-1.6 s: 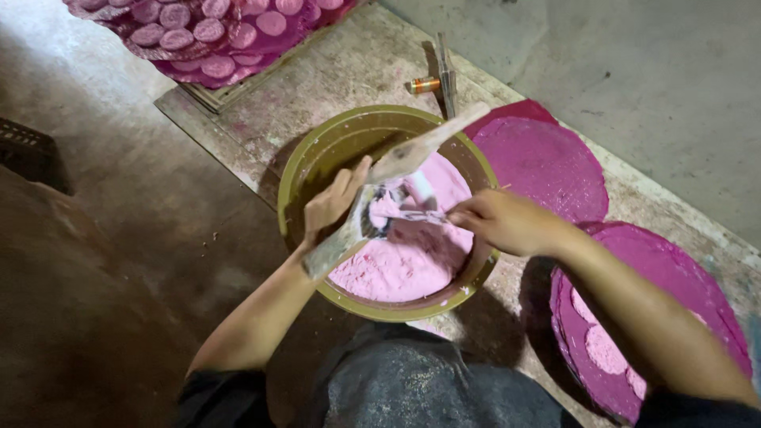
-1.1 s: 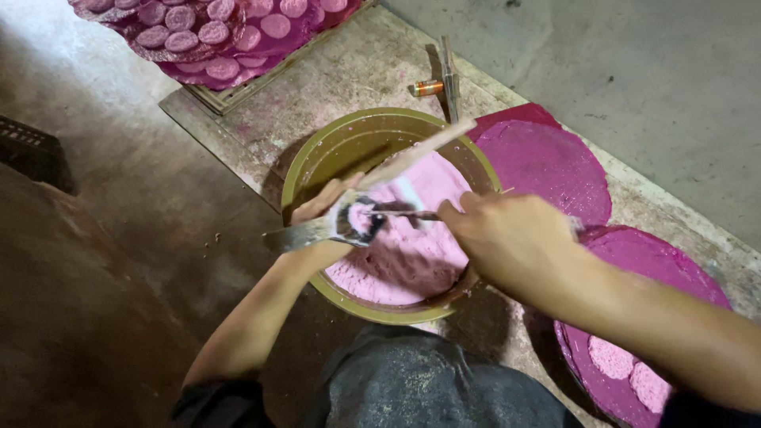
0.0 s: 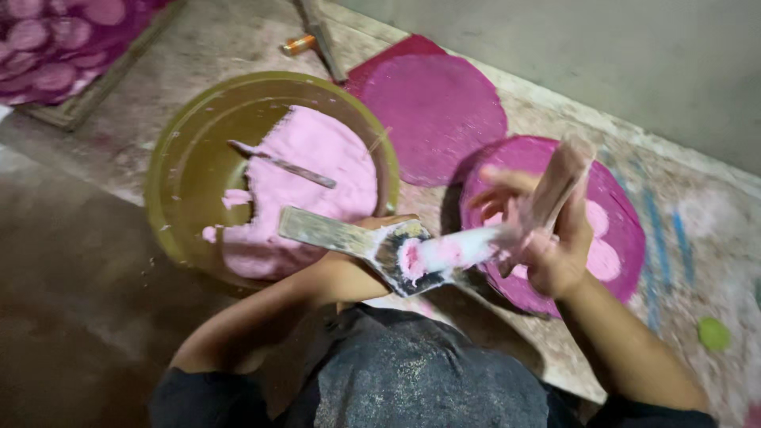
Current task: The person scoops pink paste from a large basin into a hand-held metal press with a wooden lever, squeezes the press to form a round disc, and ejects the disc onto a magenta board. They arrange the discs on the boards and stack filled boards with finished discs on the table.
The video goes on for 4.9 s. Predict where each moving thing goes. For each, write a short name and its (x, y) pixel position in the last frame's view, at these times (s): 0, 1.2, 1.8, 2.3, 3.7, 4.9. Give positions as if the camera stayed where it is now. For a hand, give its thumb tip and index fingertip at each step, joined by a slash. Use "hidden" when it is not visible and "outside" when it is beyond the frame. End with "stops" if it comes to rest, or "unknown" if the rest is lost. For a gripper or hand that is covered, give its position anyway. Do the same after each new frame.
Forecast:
press body with brass cylinder: (407, 258) (581, 247) (559, 231) (643, 259) (639, 273) (518, 227)
wooden press plunger with white piston: (523, 226) (616, 230) (594, 223) (712, 293) (699, 308) (537, 209)
white ring mold: hidden (543, 232) (543, 232) (540, 235) (492, 221) (495, 225)
left hand: (419, 258)/(424, 244) (546, 134)/(563, 146) (540, 120)/(562, 137) (520, 266)/(544, 211) (473, 245)/(483, 239) (454, 140)/(471, 155)
right hand: (522, 242)/(528, 163) (640, 265)/(605, 301) (605, 260)/(578, 289) (706, 337)/(639, 283) (684, 357)/(633, 329) (562, 231)/(562, 261)

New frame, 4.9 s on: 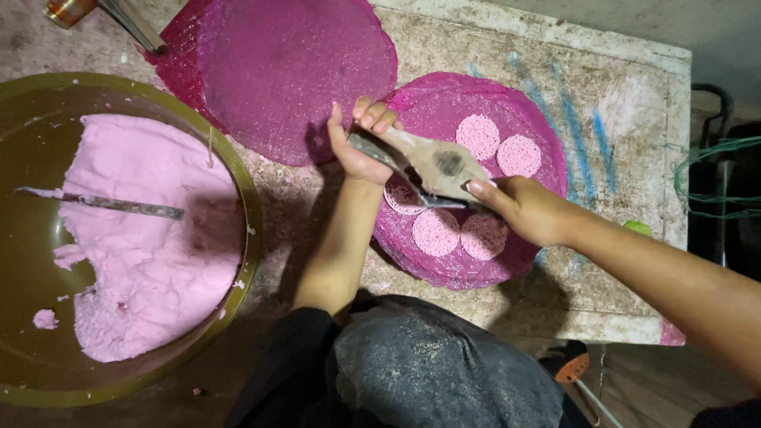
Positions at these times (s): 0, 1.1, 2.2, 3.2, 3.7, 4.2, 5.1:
press body with brass cylinder: (428, 190) (425, 170) (576, 216) (572, 223) (579, 230) (575, 228) (543, 224)
wooden press plunger with white piston: (445, 164) (441, 148) (612, 228) (606, 238) (614, 245) (610, 241) (579, 238)
white ring mold: (405, 191) (405, 191) (405, 189) (404, 182) (403, 186) (403, 186) (427, 143)
left hand: (332, 101)/(356, 117) (328, 76)/(355, 95) (421, 174)/(423, 178) (398, 209)/(402, 143) (402, 211)/(416, 176) (401, 220)/(406, 161) (478, 210)/(518, 117)
right hand: (474, 186)/(485, 208) (463, 168)/(472, 188) (606, 283)/(563, 250) (604, 283)/(562, 251) (604, 289)/(563, 258) (602, 289)/(558, 257) (547, 283)/(535, 265)

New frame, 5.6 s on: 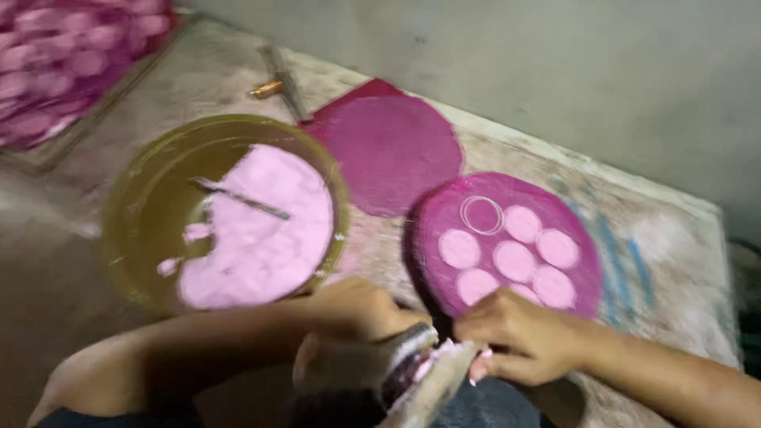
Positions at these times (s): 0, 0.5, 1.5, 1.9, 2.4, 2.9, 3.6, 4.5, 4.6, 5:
press body with brass cylinder: (402, 363) (199, 251) (171, 250) (176, 248) (174, 243) (237, 242) (219, 205) (258, 207) (274, 218) (243, 209)
wooden press plunger with white piston: (442, 378) (355, 287) (161, 188) (167, 189) (165, 186) (247, 179) (225, 151) (289, 144) (309, 165) (279, 165)
thin metal spatula: (244, 200) (244, 200) (275, 195) (264, 240) (265, 282) (291, 244) (266, 182) (307, 208) (297, 201) (273, 207)
left hand: (411, 347)/(424, 334) (230, 287)/(248, 277) (203, 235)/(159, 208) (204, 232)/(181, 216) (200, 231)/(165, 208) (251, 241)/(223, 197) (245, 206)/(225, 175) (258, 193)/(242, 151) (286, 212)/(270, 161) (279, 214)/(278, 187)
right hand: (474, 386)/(474, 352) (389, 277)/(390, 254) (306, 206)/(301, 193) (304, 241)/(288, 230) (297, 285)/(285, 275) (358, 254)/(344, 251) (330, 218)/(309, 186) (344, 222)/(339, 216) (325, 218)/(320, 209) (354, 231)/(332, 208)

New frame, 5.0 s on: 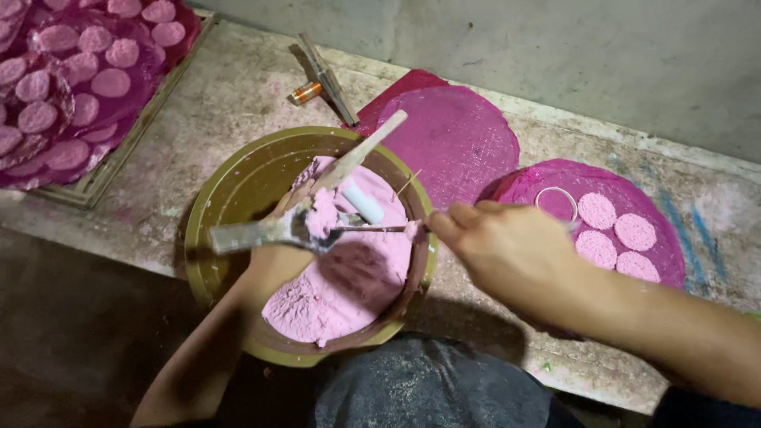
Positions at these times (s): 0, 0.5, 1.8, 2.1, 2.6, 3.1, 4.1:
press body with brass cylinder: (309, 226) (302, 199) (262, 228) (259, 221) (293, 228) (276, 227) (360, 275)
wooden press plunger with white piston: (341, 176) (326, 148) (325, 157) (289, 141) (290, 149) (269, 160) (471, 221)
thin metal spatula: (378, 228) (384, 215) (381, 167) (366, 186) (359, 225) (332, 224) hidden
left hand: (348, 227)/(341, 198) (334, 203)/(321, 190) (287, 254)/(295, 234) (288, 237)/(293, 206) (324, 241)/(331, 238) (306, 239)/(311, 235) (398, 301)/(395, 274)
right hand: (461, 245)/(429, 221) (443, 244)/(430, 222) (414, 185)/(403, 167) (387, 204)/(376, 198) (365, 231)/(359, 235) (348, 241)/(345, 226) (484, 212)/(479, 140)

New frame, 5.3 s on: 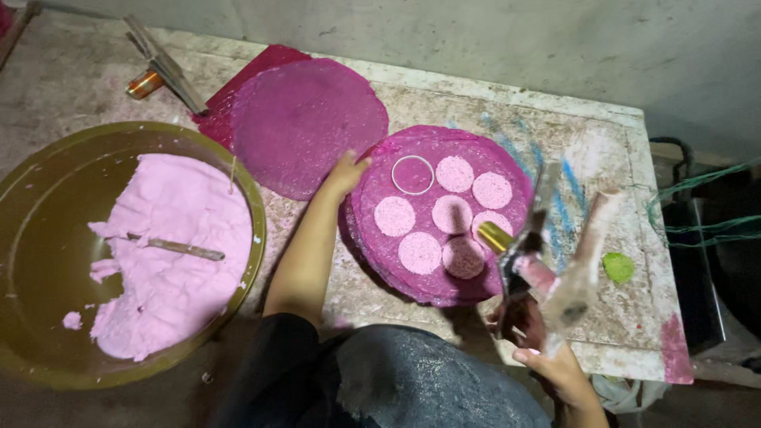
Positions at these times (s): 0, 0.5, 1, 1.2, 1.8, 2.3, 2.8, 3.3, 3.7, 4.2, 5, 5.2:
press body with brass cylinder: (518, 252) (504, 232) (398, 244) (416, 214) (383, 196) (396, 184) (402, 197) (393, 182) (461, 190) (533, 234) stops
wooden press plunger with white piston: (568, 291) (557, 262) (466, 240) (479, 208) (419, 197) (428, 190) (433, 195) (424, 188) (509, 212) (569, 259) (567, 263) (561, 264)
white ring mold: (413, 175) (413, 175) (413, 175) (413, 175) (413, 175) (413, 175) (413, 175) (413, 175) (397, 220) stops
left hand: (375, 164)/(374, 152) (364, 243)/(361, 231) (355, 169)/(403, 141) (373, 157)/(392, 135) (327, 144)/(340, 140) (349, 125)/(358, 126) (352, 141)/(364, 140) (340, 118)/(362, 122) (401, 251)/(394, 192) (397, 249)/(393, 193) (398, 242)/(415, 225) (396, 239)/(413, 221)
right hand: (514, 353)/(516, 296) (516, 319)/(512, 273) (495, 275)/(456, 294) (523, 238)/(487, 269) (449, 213)/(461, 266) (452, 210)/(462, 238) (459, 212)/(473, 249) (449, 210)/(445, 223) (515, 256)/(481, 231) (570, 303)/(532, 272) (566, 302)/(531, 278) (562, 302)/(527, 271)

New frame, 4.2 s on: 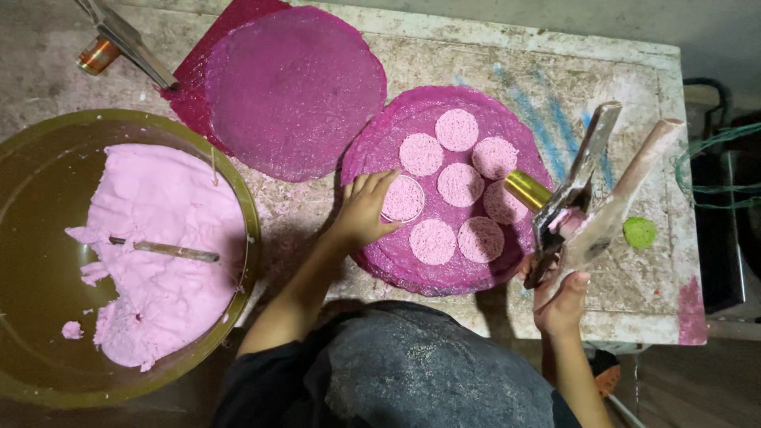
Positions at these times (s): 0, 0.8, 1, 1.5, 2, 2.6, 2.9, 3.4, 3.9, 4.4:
press body with brass cylinder: (553, 212) (553, 213) (548, 214) (546, 213) (601, 224) (584, 262) (606, 266) stops
wooden press plunger with white piston: (591, 235) (588, 239) (581, 240) (579, 239) (632, 248) (554, 253) (551, 257) (546, 263) (540, 269) (540, 269)
white ring mold: (401, 199) (401, 198) (400, 198) (401, 198) (333, 181) (317, 216) (310, 231) stops
round magenta mesh sheet with pink discs: (449, 189) (449, 189) (449, 189) (449, 189) (449, 189) (446, 188) (443, 183) (439, 187) (492, 172) (611, 116)
left hand: (403, 226)/(396, 165) (404, 219)/(421, 199) (401, 215)/(418, 194) (404, 225)/(392, 165) (352, 204)/(317, 160) (355, 205)/(352, 183) (367, 159)/(357, 141) (371, 157)/(364, 131) (419, 122)/(437, 97) (568, 56)/(586, 34)
right hand: (590, 281)/(547, 245) (585, 279)/(546, 251) (581, 280)/(542, 244) (578, 278)/(540, 246) (615, 285)/(578, 262) (565, 259)/(606, 248) (525, 169)/(536, 157) (525, 173)/(534, 173) (592, 164)/(595, 165) (723, 98)/(737, 98)

